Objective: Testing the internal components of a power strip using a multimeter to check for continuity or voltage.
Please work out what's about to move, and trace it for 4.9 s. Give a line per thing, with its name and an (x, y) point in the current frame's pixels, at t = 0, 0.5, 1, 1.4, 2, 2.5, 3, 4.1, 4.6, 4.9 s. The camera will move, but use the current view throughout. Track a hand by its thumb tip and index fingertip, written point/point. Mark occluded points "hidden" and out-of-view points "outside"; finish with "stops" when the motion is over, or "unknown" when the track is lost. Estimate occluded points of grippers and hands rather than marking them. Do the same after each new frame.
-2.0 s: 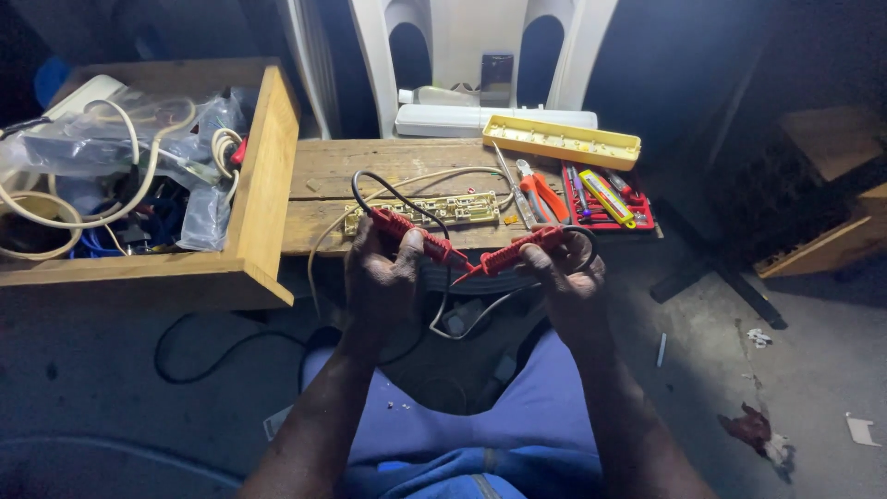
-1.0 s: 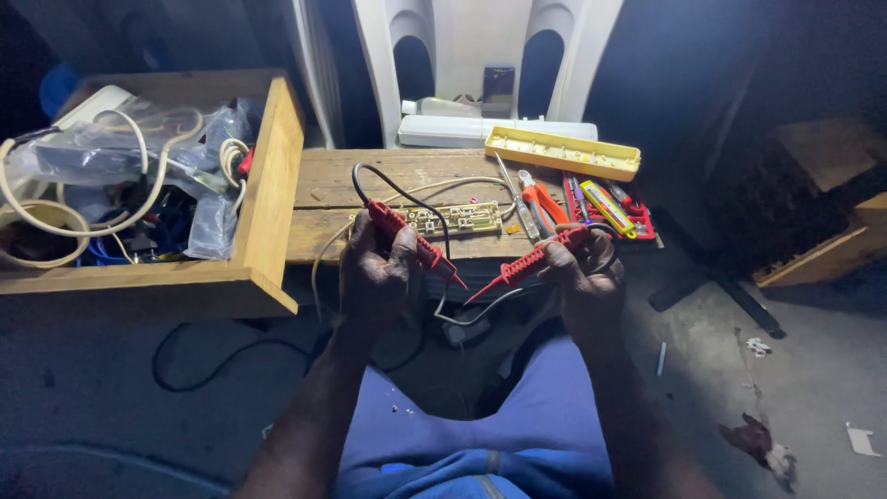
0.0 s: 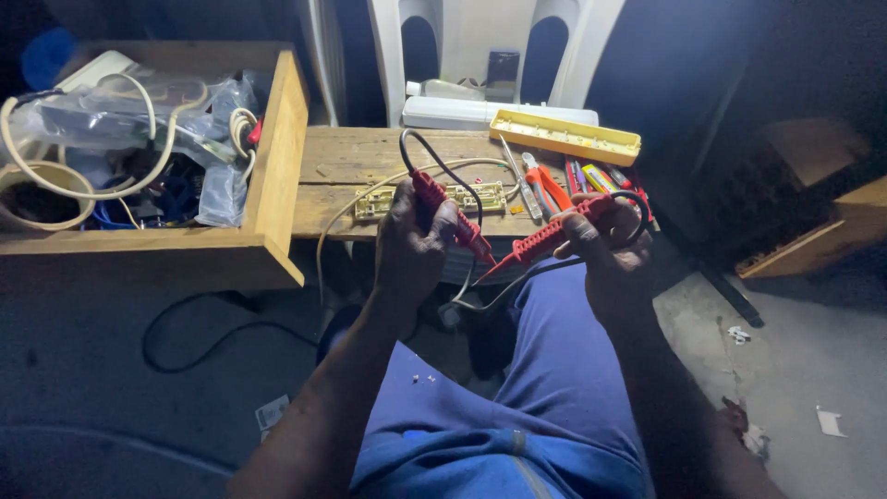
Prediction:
red tester probe with display: (453, 216) (451, 217) (455, 214) (455, 210) (424, 179) (432, 170) (440, 167) (444, 160) stops
red tester probe with long tip: (546, 237) (546, 240) (548, 239) (545, 239) (586, 205) (580, 191) (581, 193) (560, 183) stops
left hand: (452, 205)/(445, 195) (448, 202)/(442, 196) (455, 199)/(448, 191) (454, 197)/(447, 189) (418, 168)/(404, 170) (428, 165)/(415, 165) (436, 163)/(424, 163) (442, 156)/(431, 156) stops
right hand: (566, 214)/(577, 202) (569, 219)/(580, 204) (569, 223)/(580, 209) (563, 220)/(574, 208) (600, 195)/(610, 190) (590, 194)/(604, 185) (592, 196)/(605, 188) (573, 182)/(582, 173) stops

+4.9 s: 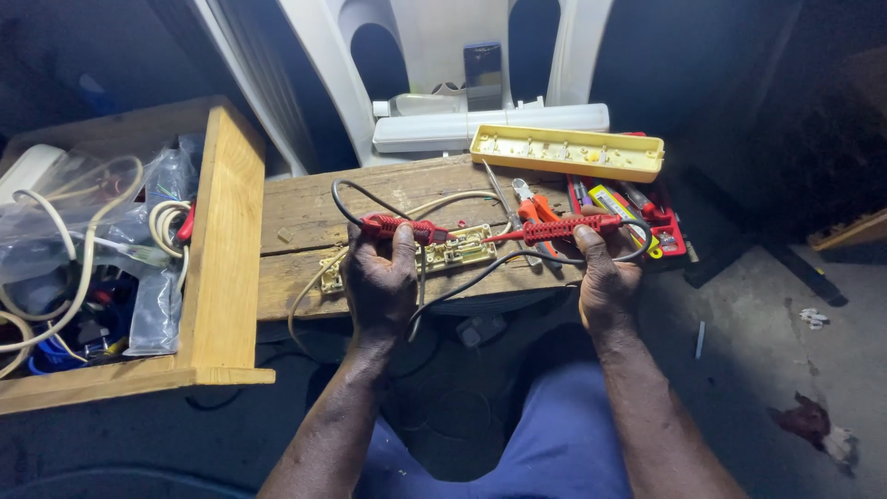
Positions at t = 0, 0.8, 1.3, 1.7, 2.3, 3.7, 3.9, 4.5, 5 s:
red tester probe with display: (406, 229) (397, 230) (387, 225) stops
left hand: (400, 225)/(387, 223) (386, 225)/(375, 220) (371, 220)/(361, 218) (368, 220)/(359, 222) (371, 221)/(362, 224) (381, 227)/(365, 232) (380, 228)/(365, 232) stops

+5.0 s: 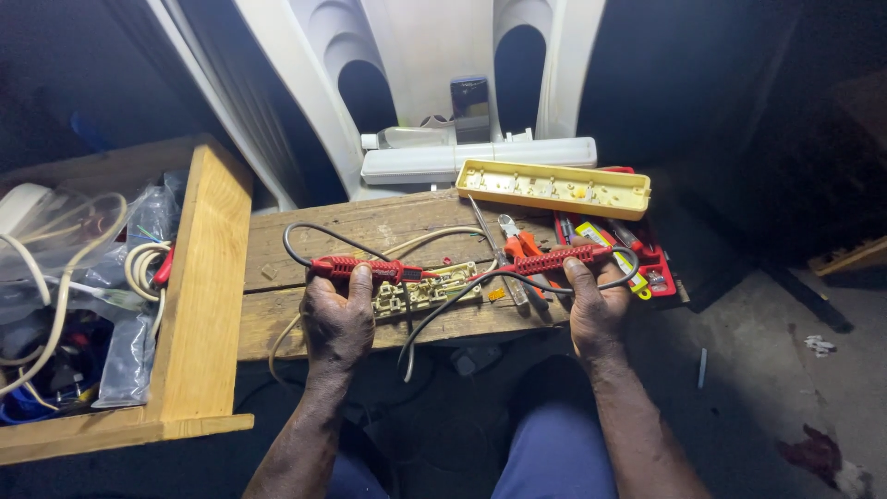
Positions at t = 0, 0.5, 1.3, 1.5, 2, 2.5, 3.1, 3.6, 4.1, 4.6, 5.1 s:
left hand: (352, 268)/(344, 266) (358, 267)/(346, 264) (361, 266)/(349, 266) (364, 268)/(352, 265) (371, 263)/(359, 257) (372, 264)/(359, 256) (373, 263)/(360, 257) (368, 266)/(356, 261) (362, 274)/(351, 268) (362, 274)/(351, 271) (371, 265)/(363, 263)
right hand: (568, 260)/(575, 242) (564, 257)/(574, 240) (537, 262)/(556, 246) (537, 271)/(555, 254) stops

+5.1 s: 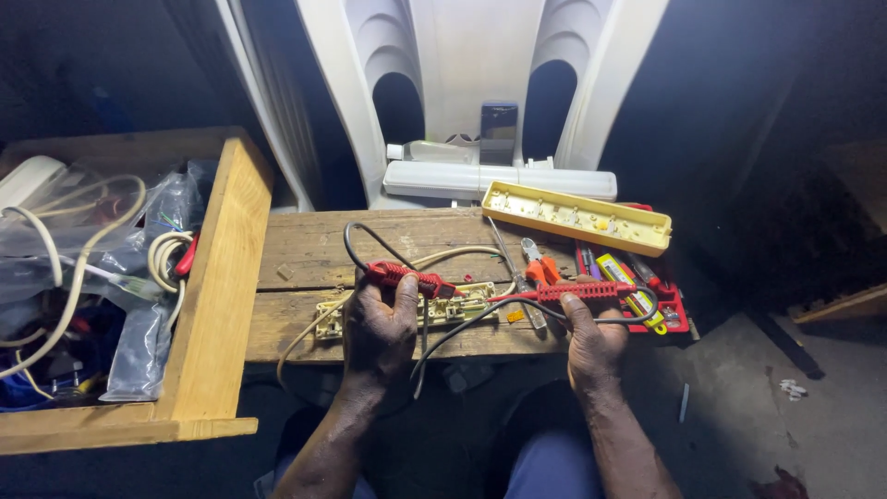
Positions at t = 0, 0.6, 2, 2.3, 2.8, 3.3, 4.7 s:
red tester probe with display: (413, 280) (419, 274) (430, 274) (433, 275) (395, 284) (361, 309) (359, 328)
red tester probe with long tip: (568, 291) (568, 287) (555, 278) (555, 277) (593, 286) (603, 321) (550, 356)
left hand: (407, 275)/(397, 272) (414, 268)/(400, 266) (425, 268)/(410, 265) (432, 271)/(425, 275) (393, 283)/(375, 282) (356, 307)/(336, 304) (349, 326)/(332, 316)
right hand: (561, 296)/(578, 283) (563, 286)/(577, 276) (547, 282)/(561, 265) (548, 281)/(557, 276) (590, 287)/(610, 277) (599, 324)/(632, 308) (534, 350)/(558, 339)

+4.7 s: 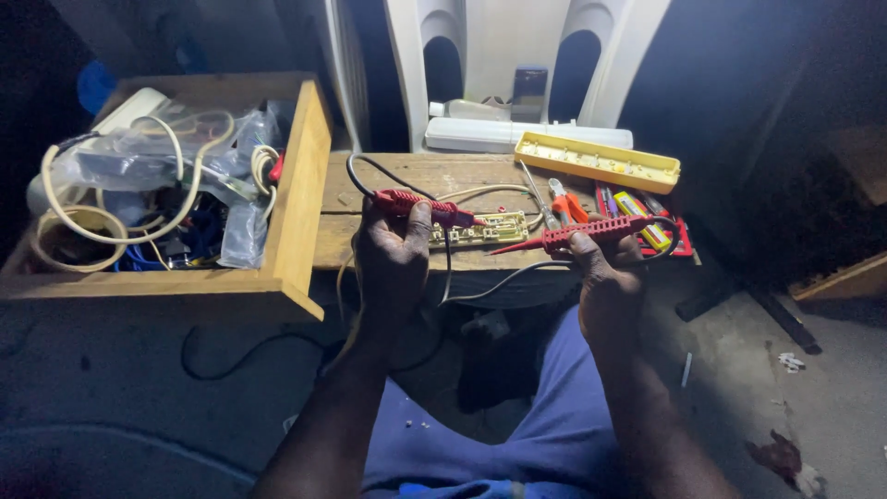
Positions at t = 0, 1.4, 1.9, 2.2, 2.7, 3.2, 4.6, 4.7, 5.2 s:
red tester probe with display: (425, 209) (443, 196) (450, 197) (451, 195) (445, 196) (451, 198) stops
red tester probe with long tip: (577, 234) (602, 228) (610, 234) (621, 229) (610, 224) (607, 229) (593, 225) stops
left hand: (419, 204)/(404, 200) (439, 187)/(426, 190) (446, 189)/(432, 190) (447, 188)/(436, 192) (441, 191)/(428, 188) (449, 192)/(435, 188) stops
right hand: (564, 228)/(583, 222) (586, 220)/(604, 217) (599, 231)/(622, 227) (611, 227)/(635, 219) (602, 226)/(624, 213) (599, 231)/(615, 222) (588, 229)/(603, 219) (586, 226)/(601, 216) (583, 226)/(597, 215)

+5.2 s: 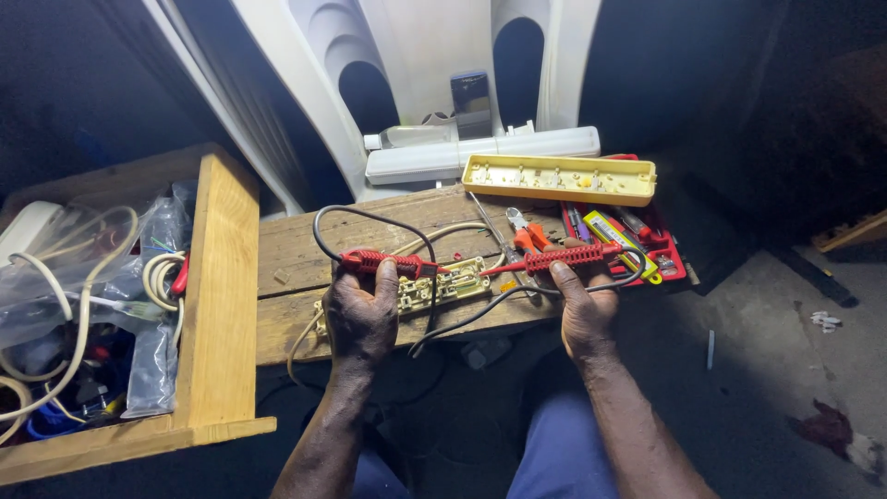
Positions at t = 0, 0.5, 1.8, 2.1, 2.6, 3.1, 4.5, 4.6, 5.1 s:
red tester probe with display: (391, 263) (390, 265) (393, 268) (391, 267) (402, 258) (418, 259) stops
red tester probe with long tip: (557, 259) (556, 257) (532, 273) (532, 275) (533, 278) (531, 283) (548, 266) stops
left hand: (384, 262)/(370, 258) (385, 262)/(371, 258) (384, 266)/(371, 257) (384, 265)/(371, 257) (399, 255)/(386, 246) (419, 256)/(409, 247) (422, 267)/(410, 254) stops
right hand: (550, 263)/(565, 244) (550, 262)/(566, 243) (530, 281)/(546, 258) (528, 283)/(543, 261) (527, 279)/(545, 254) (527, 290)/(545, 268) (548, 275)/(555, 255) stops

